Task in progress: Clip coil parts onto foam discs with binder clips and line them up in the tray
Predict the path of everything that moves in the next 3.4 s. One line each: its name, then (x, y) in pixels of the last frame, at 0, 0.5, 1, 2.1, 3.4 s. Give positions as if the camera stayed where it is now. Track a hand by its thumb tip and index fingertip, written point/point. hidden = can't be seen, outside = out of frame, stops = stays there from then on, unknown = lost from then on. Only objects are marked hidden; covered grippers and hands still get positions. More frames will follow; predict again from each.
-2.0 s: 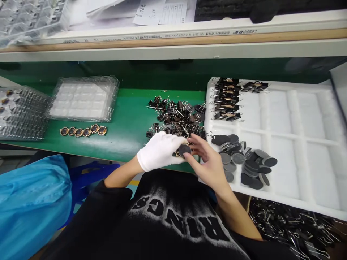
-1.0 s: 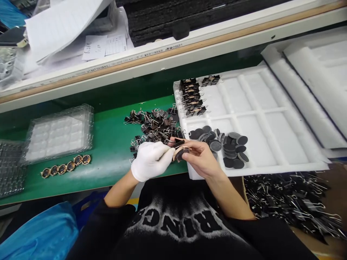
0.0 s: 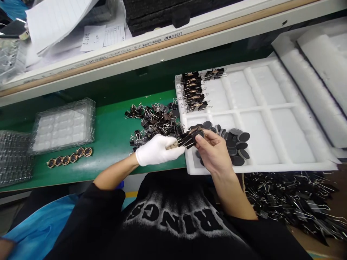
dark foam disc with gold coil part: (197, 135) (210, 134) (186, 141) (181, 148) (222, 81)
black binder clip: (188, 140) (204, 144) (182, 150) hidden (237, 80)
black binder clip: hidden hidden hidden (171, 143) (214, 82)
left hand: (185, 149)/(169, 154) (149, 115)/(144, 118) (143, 122)/(132, 128) (170, 153)/(156, 153) (219, 89)/(211, 91)
right hand: (195, 135)/(196, 132) (211, 133)/(206, 134) (183, 137)/(180, 138) (179, 148)/(176, 145) (235, 132)/(249, 117)

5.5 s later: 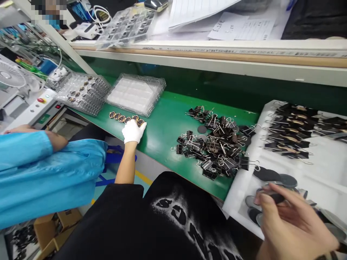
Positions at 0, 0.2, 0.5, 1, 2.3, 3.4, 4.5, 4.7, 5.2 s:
gold ring coil part: (140, 123) (146, 125) (160, 127) (170, 129) (229, 167) (274, 180) (277, 171) (253, 157) (197, 99)
dark foam disc: hidden (253, 192) (231, 184) (231, 175) (226, 168) (262, 180) (272, 169) (248, 156) (197, 100)
black binder clip: hidden hidden hidden hidden hidden (266, 164) (243, 151) (182, 101) (172, 104)
left hand: (146, 123)/(137, 124) (150, 126)/(143, 125) (156, 124)/(154, 122) (166, 126)/(164, 127) (224, 172)/(237, 156) (262, 158)/(245, 159) (236, 145)/(231, 143) (182, 97)/(178, 101) (173, 80)/(171, 89)

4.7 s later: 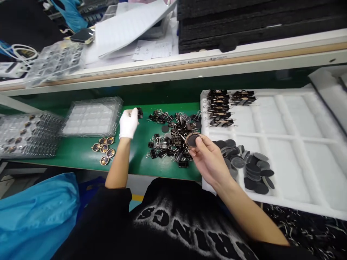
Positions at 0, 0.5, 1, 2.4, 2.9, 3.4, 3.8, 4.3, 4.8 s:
gold ring coil part: (192, 141) (151, 109) (142, 106) (141, 114) (141, 115) (154, 108) (200, 118) (204, 142) (206, 153)
dark foam disc: (192, 141) (151, 109) (142, 106) (141, 114) (140, 115) (153, 107) (199, 116) (205, 141) (206, 154)
black binder clip: (139, 113) (131, 117) (135, 117) (136, 117) (136, 117) (142, 109) (198, 122) (203, 151) (209, 154)
left hand: (137, 110)/(137, 114) (126, 99)/(128, 105) (129, 102)/(130, 107) (139, 109)/(131, 100) (135, 106)/(129, 101) (136, 94)/(141, 99) (167, 111)/(165, 113) (168, 116)/(171, 120) (196, 147)/(189, 144)
right hand: (194, 137)/(192, 136) (150, 109)/(151, 108) (143, 107)/(143, 104) (141, 115)/(143, 113) (141, 115)/(144, 115) (152, 108)/(153, 105) (195, 113)/(194, 114) (200, 141)/(198, 140) (202, 154)/(199, 149)

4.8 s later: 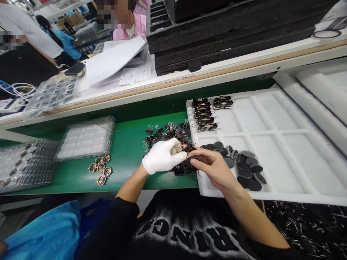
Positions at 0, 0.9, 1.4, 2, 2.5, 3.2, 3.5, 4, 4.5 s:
gold ring coil part: (195, 159) (204, 156) (211, 159) (222, 126) (228, 107) (226, 111) stops
dark foam disc: (195, 160) (204, 157) (211, 161) (222, 126) (228, 107) (227, 112) stops
black binder clip: (195, 161) (204, 164) hidden hidden (237, 107) (233, 109) stops
black binder clip: (185, 150) (188, 153) (194, 162) hidden hidden (220, 113) stops
gold ring coil part: (102, 181) (102, 181) (102, 181) (102, 181) (102, 181) (102, 181) (108, 179) (115, 178) (172, 158)
dark foam disc: hidden hidden hidden hidden hidden (258, 157) (239, 157) (210, 158) (179, 158)
left hand: (185, 154)/(178, 153) (185, 161)/(169, 160) (188, 168)/(172, 167) (211, 146)/(199, 165) (227, 109)/(220, 107) (195, 121)/(192, 120) (112, 161)/(102, 163) (122, 177)/(114, 173) (175, 162)/(175, 150)
right hand: (189, 161)/(187, 156) (196, 154)/(193, 153) (201, 167)/(197, 157) (211, 156)/(201, 157) (244, 161)/(242, 154) (253, 153)/(247, 151) unknown

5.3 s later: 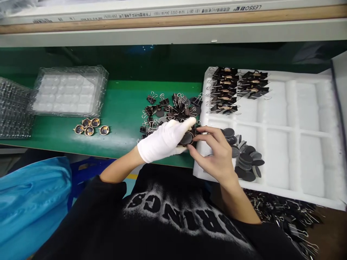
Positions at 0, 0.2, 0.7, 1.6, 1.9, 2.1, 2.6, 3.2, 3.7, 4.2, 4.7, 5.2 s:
gold ring coil part: (187, 138) (188, 138) (190, 142) (185, 148) (187, 151) (189, 150) (187, 150) (192, 155) (204, 153) (216, 142) (207, 142) (219, 137)
dark foam disc: (187, 138) (187, 138) (188, 142) (186, 150) (188, 152) (190, 151) (187, 150) (191, 157) (201, 154) (211, 141) (204, 143) (217, 137)
black binder clip: hidden hidden hidden hidden hidden hidden hidden (182, 144) (191, 141) (194, 147) (193, 148) (212, 148)
left hand: (185, 144)/(196, 120) (184, 143)/(200, 123) (187, 147)/(203, 127) (177, 145)/(178, 141) (153, 122)/(151, 121) (155, 124)/(150, 124) (156, 128)/(152, 129) (181, 158)/(164, 148) (189, 150)/(169, 149) (188, 157)/(170, 155) (188, 156)/(170, 155) (151, 123)/(146, 118)
right hand: (192, 144)/(194, 139) (192, 143)/(193, 139) (195, 150)/(196, 152) (185, 152)/(184, 146) (187, 152)/(186, 147) (189, 152)/(188, 147) (187, 151)/(186, 147) (190, 157)/(189, 153) (201, 154)/(199, 150) (208, 141)/(206, 135) (202, 144)/(199, 138) (217, 136)/(209, 140)

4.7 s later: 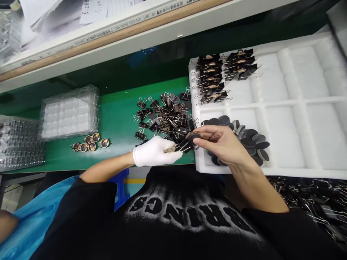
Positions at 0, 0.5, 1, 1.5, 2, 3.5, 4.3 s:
gold ring coil part: (194, 137) (204, 130) (182, 146) (187, 152) (199, 146) (250, 72) (239, 78)
dark foam disc: (194, 138) (205, 130) (183, 147) (188, 153) (199, 147) (249, 74) (239, 80)
black binder clip: (185, 145) (202, 142) hidden hidden hidden (266, 70) (252, 78)
black binder clip: hidden hidden (155, 135) (173, 145) (182, 142) hidden hidden
left hand: (182, 154)/(165, 156) (145, 128)/(139, 124) (149, 127)/(147, 135) (179, 160)/(157, 152) (177, 150)/(160, 151) (246, 77)/(238, 72) (236, 82)/(227, 79)
right hand: (191, 140)/(189, 134) (203, 129)/(199, 134) (180, 148)/(179, 144) (184, 156)/(181, 153) (196, 151)/(192, 147) (253, 143)/(254, 134) (252, 139)/(248, 130)

